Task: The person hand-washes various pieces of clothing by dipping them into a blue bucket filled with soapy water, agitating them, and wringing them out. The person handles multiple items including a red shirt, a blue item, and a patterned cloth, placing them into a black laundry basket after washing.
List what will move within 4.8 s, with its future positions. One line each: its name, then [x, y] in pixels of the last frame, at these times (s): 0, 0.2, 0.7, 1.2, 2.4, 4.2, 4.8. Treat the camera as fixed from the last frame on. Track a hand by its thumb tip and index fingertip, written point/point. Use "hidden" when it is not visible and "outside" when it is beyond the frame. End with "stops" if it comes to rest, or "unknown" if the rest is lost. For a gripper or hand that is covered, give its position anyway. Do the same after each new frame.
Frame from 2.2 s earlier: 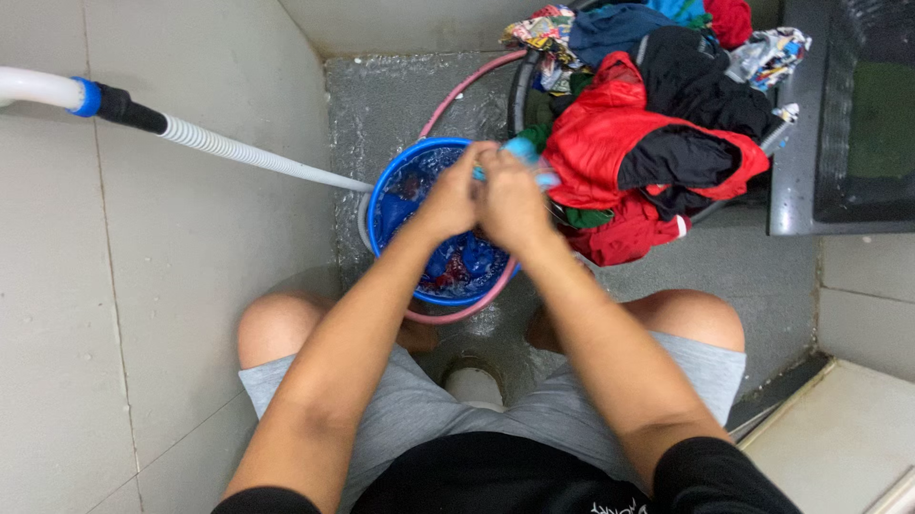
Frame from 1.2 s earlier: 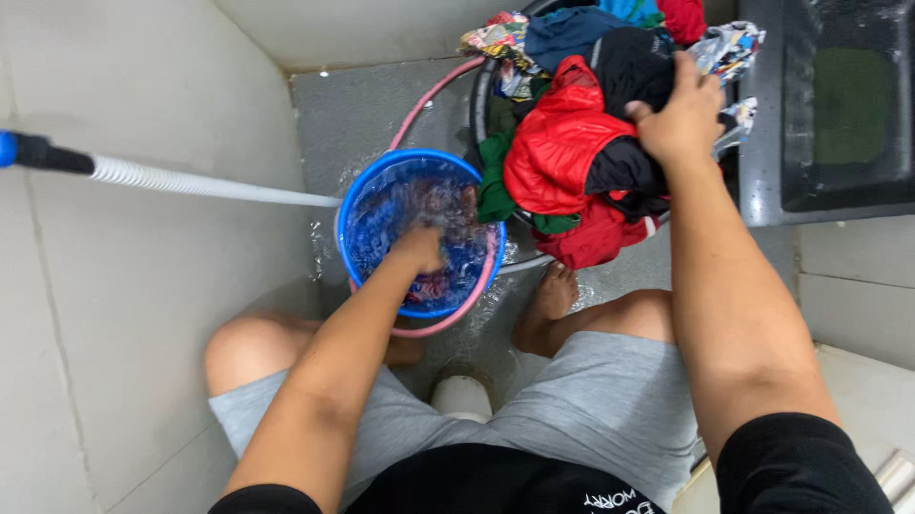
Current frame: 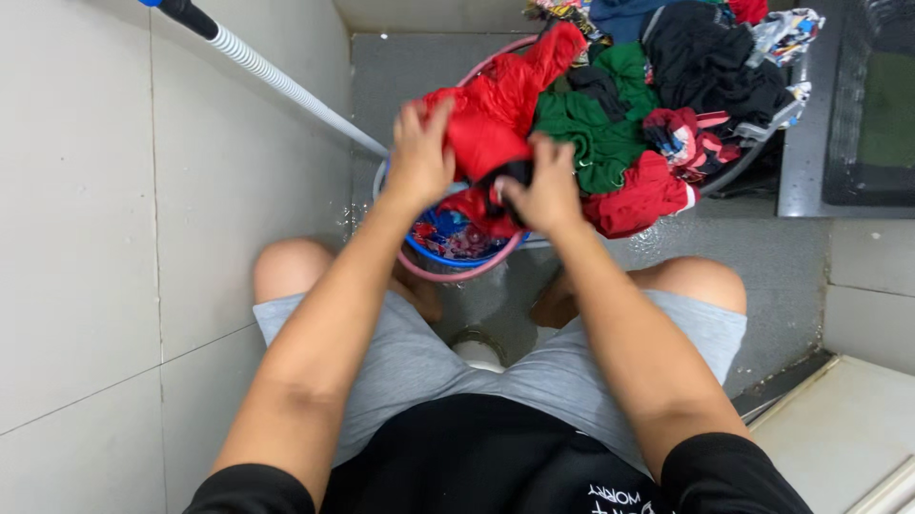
red jacket with black lining: [489, 121] [479, 124] [467, 168] [481, 164] [498, 143] [470, 199] [455, 196]
left hand: [453, 146]/[455, 90] [463, 234]/[463, 165] [447, 226]/[444, 200] [469, 191]/[459, 144] [457, 163]/[465, 149] [410, 60]/[397, 48] unknown
right hand: [496, 183]/[533, 129] [484, 232]/[493, 167] [476, 216]/[479, 214] [490, 224]/[499, 209] [567, 112]/[565, 88] [501, 197]/[499, 168] [499, 202]/[512, 159]

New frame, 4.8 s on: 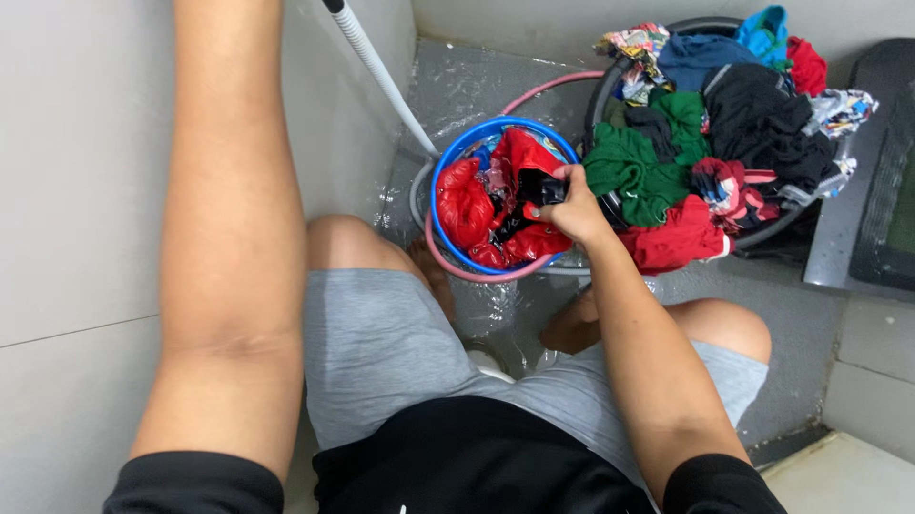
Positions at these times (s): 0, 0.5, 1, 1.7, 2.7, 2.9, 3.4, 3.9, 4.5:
red jacket with black lining: [497, 200] [507, 190] [498, 195] [485, 269] [592, 135] [515, 188] [504, 225] [507, 202] [652, 162]
right hand: [538, 214]/[557, 176] [559, 157]/[570, 140] [522, 227]/[545, 182] [522, 228]/[522, 206] [674, 138]/[701, 101] [565, 190]/[570, 158] [505, 265]/[507, 256] [526, 224]/[518, 217] [766, 184]/[775, 156]

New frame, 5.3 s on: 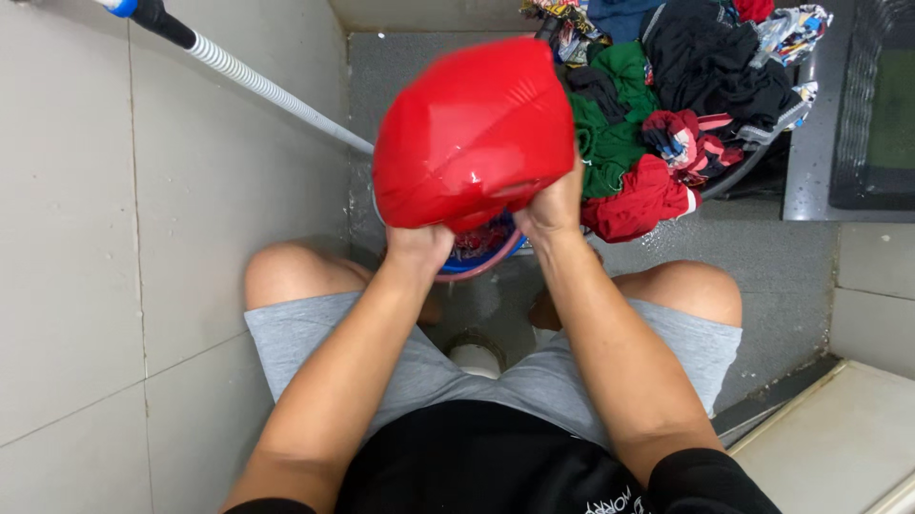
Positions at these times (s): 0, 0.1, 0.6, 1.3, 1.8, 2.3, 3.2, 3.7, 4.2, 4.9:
red jacket with black lining: [476, 136] [482, 145] [504, 133] [534, 139] [549, 138] [499, 179] [487, 238] [774, 107] [897, 108] [897, 108]
left hand: [416, 169]/[430, 147] [426, 176]/[431, 157] [456, 166]/[472, 146] [523, 211]/[500, 168] [540, 242]/[564, 236] [551, 278]/[545, 273] [533, 276]/[535, 264] [510, 211]/[519, 170] [463, 220]/[468, 193] [480, 223]/[477, 222]
right hand: [533, 138]/[527, 117] [535, 138]/[529, 115] [572, 150]/[556, 126] [584, 100]/[533, 85] [577, 117]/[536, 100] [500, 156]/[491, 162] [473, 189]/[482, 189] [887, 102]/[901, 69] outside [519, 220]/[516, 182]

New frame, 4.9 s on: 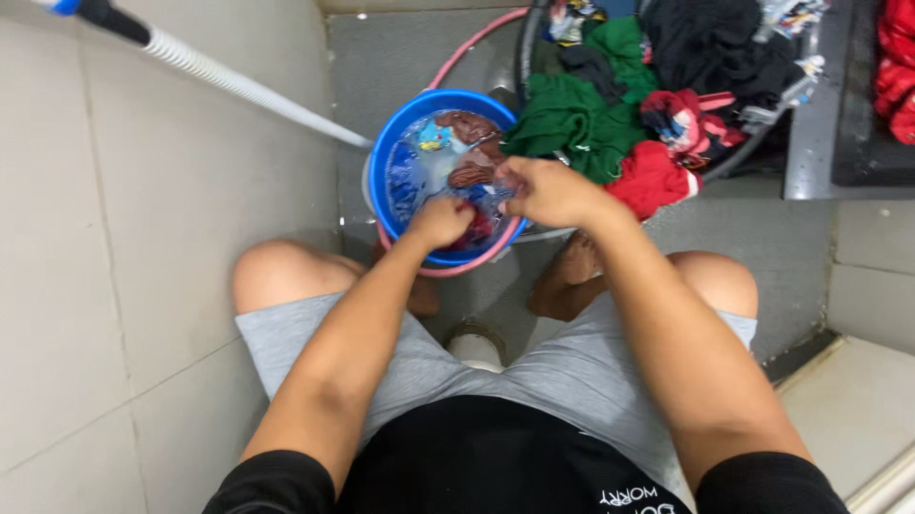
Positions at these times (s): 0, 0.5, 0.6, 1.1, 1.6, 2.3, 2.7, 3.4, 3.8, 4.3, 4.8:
small red patterned cloth: [472, 226] [444, 140] [454, 127] [477, 202] [490, 137] [485, 177] [491, 180] hidden hidden hidden hidden
royal blue cloth: [406, 186] [406, 186] [406, 186] [406, 186] [406, 186] [406, 186] [406, 186] [420, 216] [456, 165] [423, 125] [478, 200]
left hand: [471, 213]/[469, 211] [417, 135]/[399, 99] [414, 135]/[402, 119] [445, 242]/[449, 228] [485, 173]/[474, 126] [516, 153]/[504, 168] [463, 119]/[489, 151] [425, 224]/[423, 203] [477, 153]/[460, 145] [378, 76]/[354, 101] [446, 230]/[447, 224]
right hand: [509, 210]/[504, 171] [508, 145]/[532, 124] [502, 134]/[526, 118] [486, 231]/[483, 225] [524, 109]/[533, 110] [507, 159]/[486, 167] [505, 151]/[493, 155] [734, 88]/[741, 68] [462, 211]/[464, 155] [470, 145]/[494, 116] [480, 231]/[478, 221]

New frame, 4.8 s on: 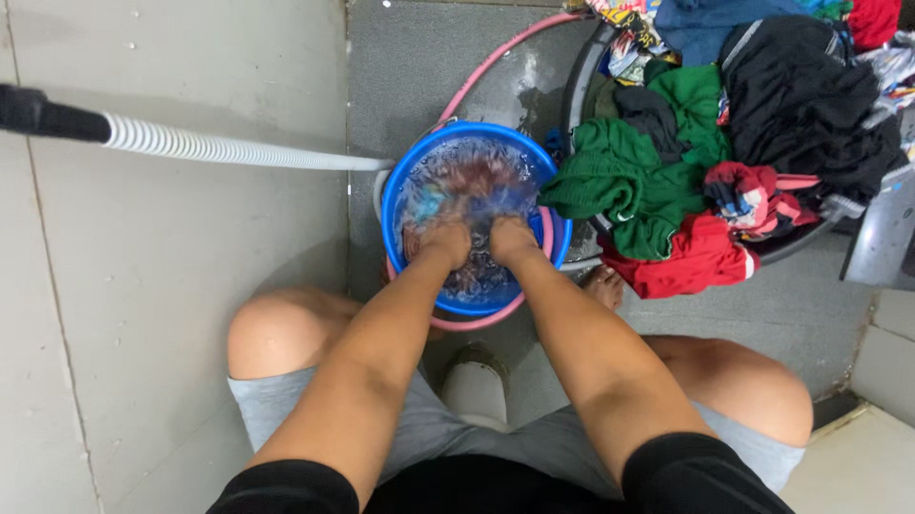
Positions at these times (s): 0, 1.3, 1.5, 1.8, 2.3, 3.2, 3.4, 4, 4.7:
royal blue cloth: [503, 204] [483, 197] [491, 215] [492, 209] [487, 200] [538, 249] [634, 236] [557, 197] [595, 197]
left hand: [463, 233]/[465, 224] [464, 218]/[474, 203] [457, 235]/[457, 224] [456, 203]/[459, 184] [467, 215]/[473, 187] [523, 260]/[508, 182] [503, 184]/[481, 156] [513, 222]/[512, 200] [622, 361]/[663, 361]
right hand: [499, 232]/[498, 219] [502, 216]/[498, 193] [507, 235]/[505, 224] [515, 206]/[501, 182] [506, 202]/[494, 183] [537, 322]/[530, 305] [702, 383]/[739, 361] [604, 221]/[611, 218] [615, 173]/[572, 200]

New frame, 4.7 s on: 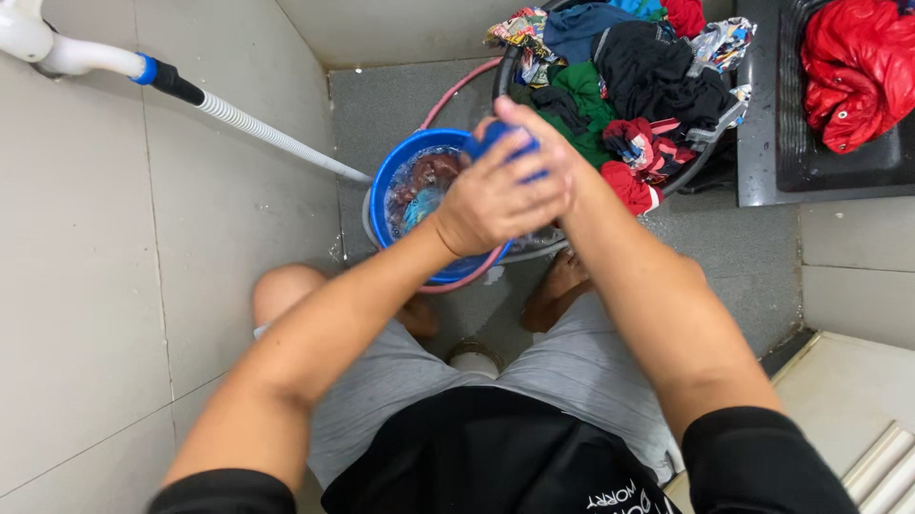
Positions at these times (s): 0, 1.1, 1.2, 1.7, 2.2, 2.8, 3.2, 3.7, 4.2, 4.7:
light blue cartoon-print cloth: [422, 208] [405, 199] [401, 205] [436, 230] [434, 162] [455, 230] stops
royal blue cloth: [510, 148] [882, 145] [882, 145] [882, 145] [882, 145] [882, 145] [882, 145] [882, 145] [882, 145] hidden
left hand: [537, 215]/[555, 197] [438, 234]/[433, 197] [427, 251]/[421, 217] [451, 219]/[433, 198] [392, 138]/[380, 124] [435, 267]/[438, 249] [454, 242]/[449, 210] [528, 204]/[526, 178] [497, 190]/[500, 182] [567, 261]/[570, 237]
right hand: [502, 106]/[484, 134] outside outside [518, 207]/[519, 169] [463, 178]/[481, 162] [457, 262]/[456, 257] [652, 111]/[661, 108] [798, 122]/[781, 126] [653, 221]/[637, 193] [713, 186]/[706, 182]

